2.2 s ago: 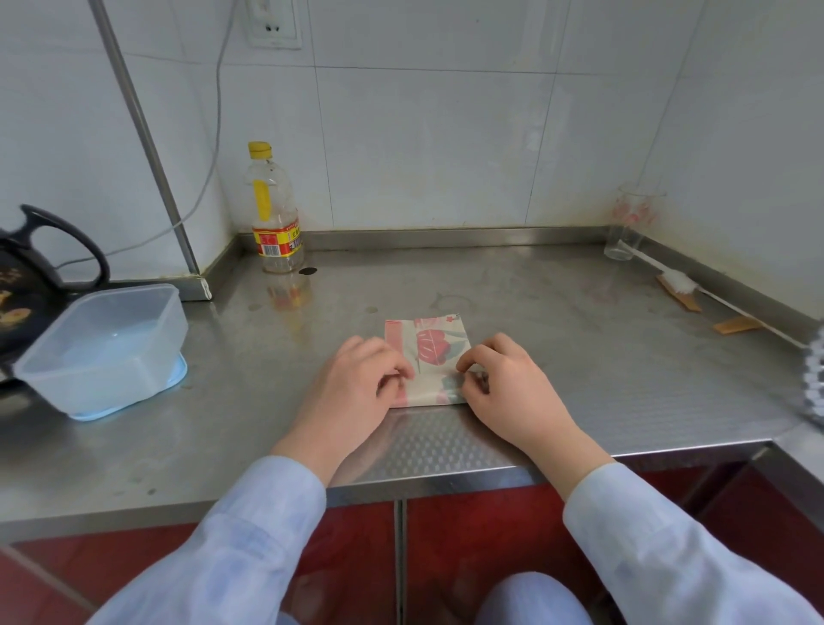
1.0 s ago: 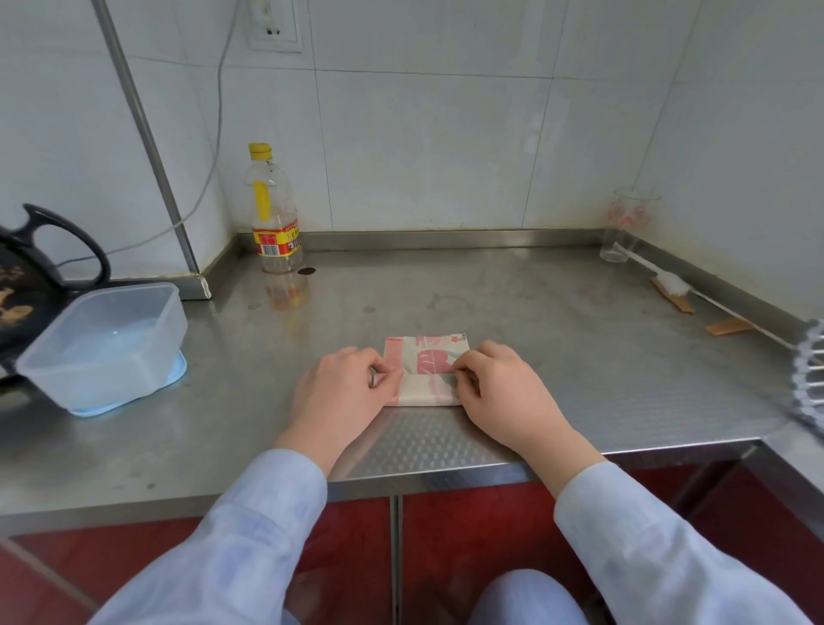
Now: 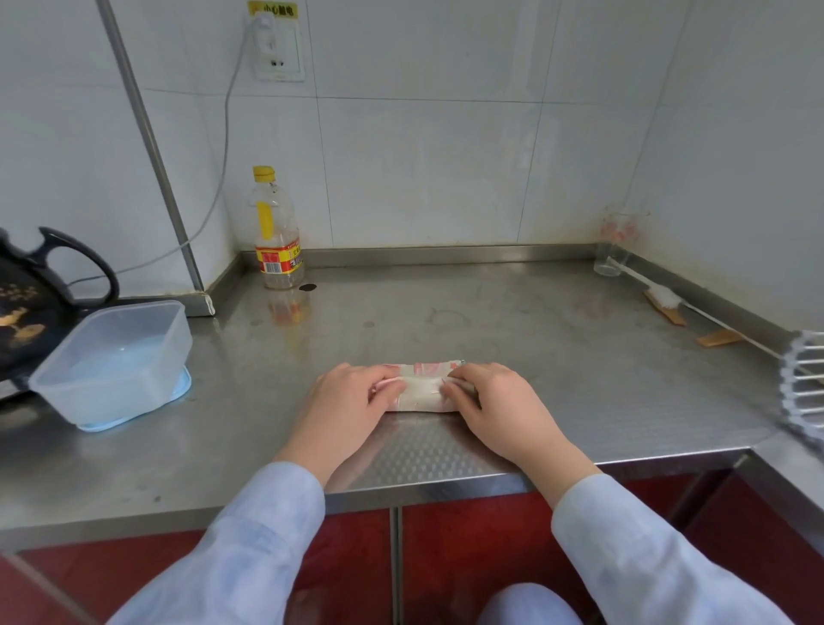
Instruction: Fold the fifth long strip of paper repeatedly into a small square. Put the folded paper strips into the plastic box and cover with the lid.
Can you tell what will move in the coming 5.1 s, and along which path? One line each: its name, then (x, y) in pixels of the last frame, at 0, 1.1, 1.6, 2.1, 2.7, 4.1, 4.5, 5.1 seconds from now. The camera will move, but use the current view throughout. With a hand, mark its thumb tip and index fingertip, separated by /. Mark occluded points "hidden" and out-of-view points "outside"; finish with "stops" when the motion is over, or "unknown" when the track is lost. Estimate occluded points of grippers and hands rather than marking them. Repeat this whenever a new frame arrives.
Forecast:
pink and white printed paper: (422, 387) (424, 385) (421, 400) (422, 403) (423, 405) (355, 338) (165, 285) (84, 322)
left hand: (400, 381)/(401, 373) (409, 400)/(404, 383) (399, 382)/(394, 390) (401, 397)/(407, 397) (443, 450)/(396, 382) (336, 355)/(346, 338) (189, 316)/(183, 295) (93, 346)/(119, 343)
right hand: (448, 384)/(459, 394) (435, 403)/(448, 389) (443, 387)/(448, 387) (458, 394)/(435, 392) (429, 421)/(446, 373) (394, 339)/(384, 323) (212, 272)/(210, 262) (114, 304)/(100, 306)

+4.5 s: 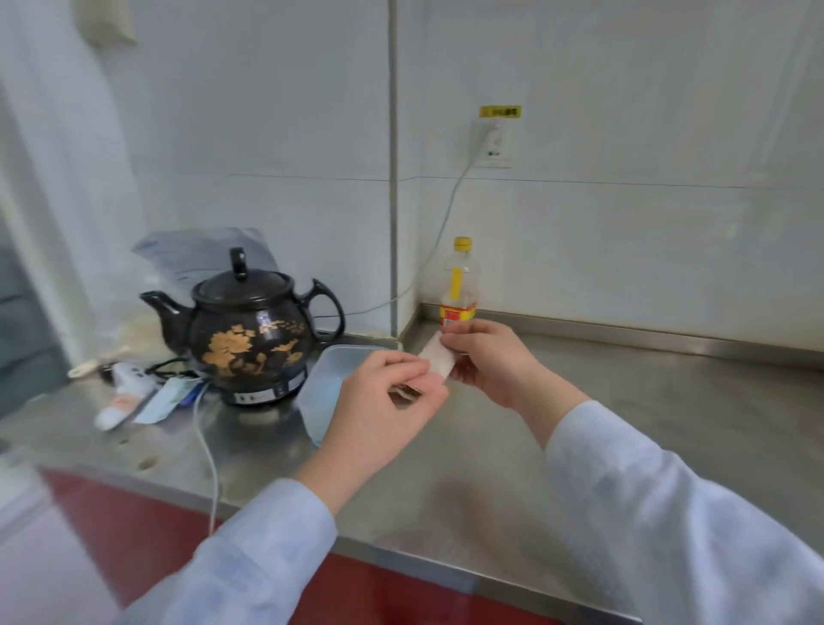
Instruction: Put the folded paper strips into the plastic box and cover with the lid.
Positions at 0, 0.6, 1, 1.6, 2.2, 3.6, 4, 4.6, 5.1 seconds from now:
pink and white printed paper: (435, 361) (345, 364) (342, 371) (337, 383) (424, 357) (640, 450) stops
translucent plastic box: (333, 387) (333, 387) (333, 387) (345, 383) (427, 353) (666, 454) stops
light blue plastic lid: (332, 415) (332, 415) (332, 415) (332, 415) (332, 415) (332, 415) (346, 410) (396, 376) (502, 345)
left hand: (436, 384)/(433, 364) (340, 381)/(357, 383) (348, 400)/(344, 407) (358, 383)/(299, 374) (442, 391)/(424, 361) (458, 387)/(451, 368) (320, 387)/(316, 381) (365, 353)/(368, 356) (468, 346)/(473, 341)
right hand: (442, 340)/(441, 331) (350, 346)/(340, 345) (355, 373)/(351, 374) (357, 328)/(355, 330) (477, 326)/(468, 336) (566, 363)/(562, 349) (398, 392)/(403, 393) (428, 375)/(418, 364) (525, 353)/(526, 348)

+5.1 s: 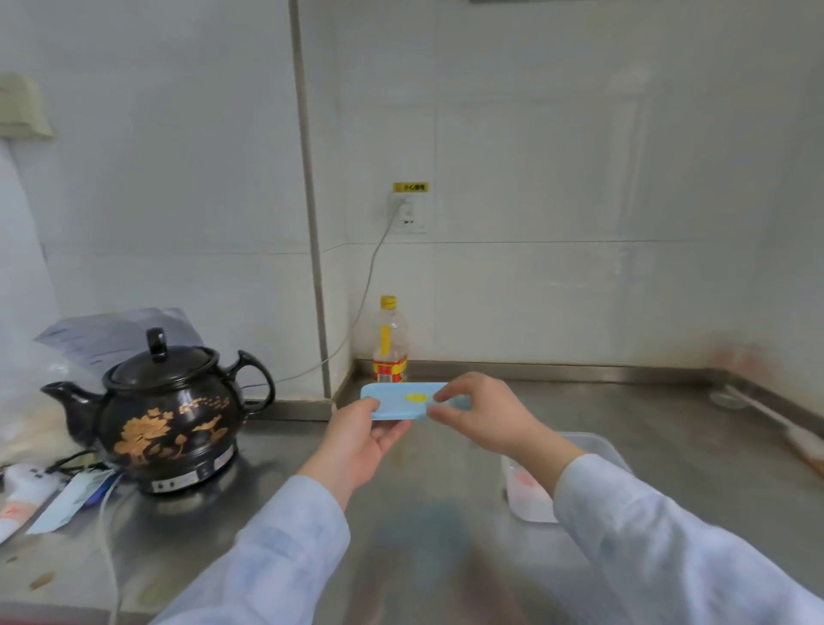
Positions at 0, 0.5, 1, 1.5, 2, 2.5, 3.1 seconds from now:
translucent plastic box: (564, 475) (564, 475) (564, 475) (564, 475) (561, 496) (554, 497) (548, 495)
light blue plastic lid: (412, 399) (548, 416) (560, 454) (555, 457) (553, 459) (545, 460) (541, 459)
left hand: (382, 405)/(387, 399) (500, 415)/(509, 416) (504, 449)/(519, 469) (502, 451)/(498, 438) (497, 455)/(511, 461) (493, 450)/(496, 428) (489, 449)/(492, 426)
right hand: (430, 406)/(433, 400) (602, 419)/(604, 410) (631, 443)/(611, 441) (626, 442)/(608, 444) (622, 457)/(612, 459) (610, 457)/(605, 467) (608, 455)/(584, 440)

